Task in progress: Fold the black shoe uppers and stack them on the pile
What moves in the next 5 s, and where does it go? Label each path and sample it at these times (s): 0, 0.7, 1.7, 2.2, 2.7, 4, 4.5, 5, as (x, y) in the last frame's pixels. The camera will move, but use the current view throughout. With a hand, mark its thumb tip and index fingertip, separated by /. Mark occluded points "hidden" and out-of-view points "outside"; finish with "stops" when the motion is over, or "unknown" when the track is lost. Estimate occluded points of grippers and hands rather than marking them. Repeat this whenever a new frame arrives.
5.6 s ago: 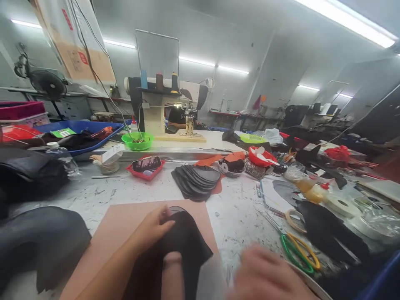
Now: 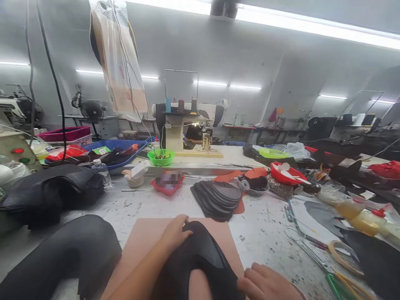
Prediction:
white tape roll: hidden (250, 283) hidden hidden (281, 276) hidden hidden (279, 276)
black shoe upper: (195, 247) (202, 274) (123, 295) (76, 249) (77, 241) hidden hidden hidden
black shoe upper: hidden hidden (193, 258) (193, 258) (197, 247) hidden (67, 245) (67, 245)
left hand: (191, 234)/(192, 228) (210, 246)/(213, 245) (117, 264)/(119, 265) (86, 216)/(85, 208) (190, 232)/(190, 226) unknown

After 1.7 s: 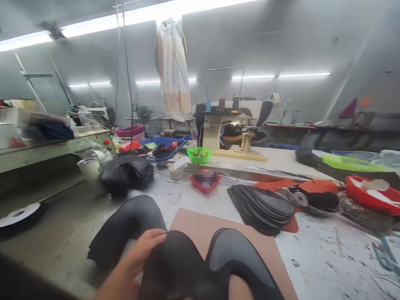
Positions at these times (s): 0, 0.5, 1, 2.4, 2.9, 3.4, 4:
black shoe upper: (175, 262) (139, 215) (140, 209) hidden hidden hidden hidden
black shoe upper: (234, 254) (234, 254) (238, 245) hidden (139, 210) stops
black shoe upper: hidden hidden hidden (232, 251) (232, 251) (235, 246) (242, 271)
left hand: (168, 236)/(169, 238) (144, 193)/(143, 186) (228, 229)/(227, 223) unknown

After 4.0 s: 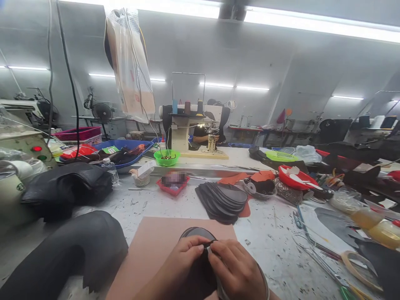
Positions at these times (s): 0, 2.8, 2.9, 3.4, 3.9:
white tape roll: (253, 282) (243, 260) (258, 271) (257, 280) (243, 280)
black shoe upper: (201, 271) (82, 234) stops
black shoe upper: hidden (214, 271) (206, 268) (202, 284) (207, 281)
left hand: (207, 245)/(213, 245) (219, 264)/(221, 269) (211, 252)/(218, 258) (212, 256)/(208, 266) (207, 262)/(217, 274)
right hand: (215, 254)/(209, 257) (222, 240)/(216, 246) (221, 254)/(218, 261) (214, 268)/(208, 274) (214, 252)/(212, 261)

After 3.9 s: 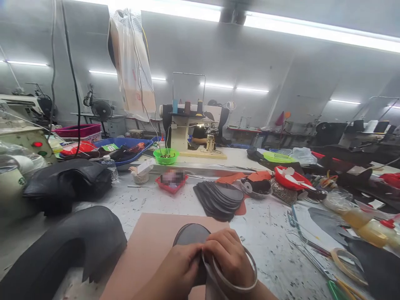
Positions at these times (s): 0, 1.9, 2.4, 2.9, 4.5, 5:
white tape roll: (235, 269) hidden hidden (263, 250) hidden hidden
black shoe upper: (202, 271) (66, 247) (86, 223) (86, 223) hidden hidden
black shoe upper: hidden (195, 248) (195, 248) (205, 239) (70, 241) (81, 229)
black shoe upper: hidden hidden hidden hidden (194, 251) (199, 244)
left hand: (203, 254)/(211, 266) (83, 219)/(79, 223) (164, 215)/(164, 207) (198, 227)/(205, 228) (88, 205)/(82, 209) (193, 238)/(190, 223)

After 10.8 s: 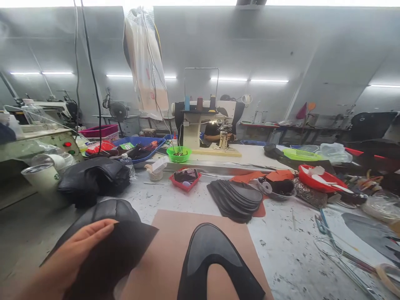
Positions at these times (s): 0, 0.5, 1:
black shoe upper: (116, 248) (115, 223) (112, 217)
left hand: (110, 217)/(114, 220) (136, 190)/(132, 191) (207, 238)/(208, 214)

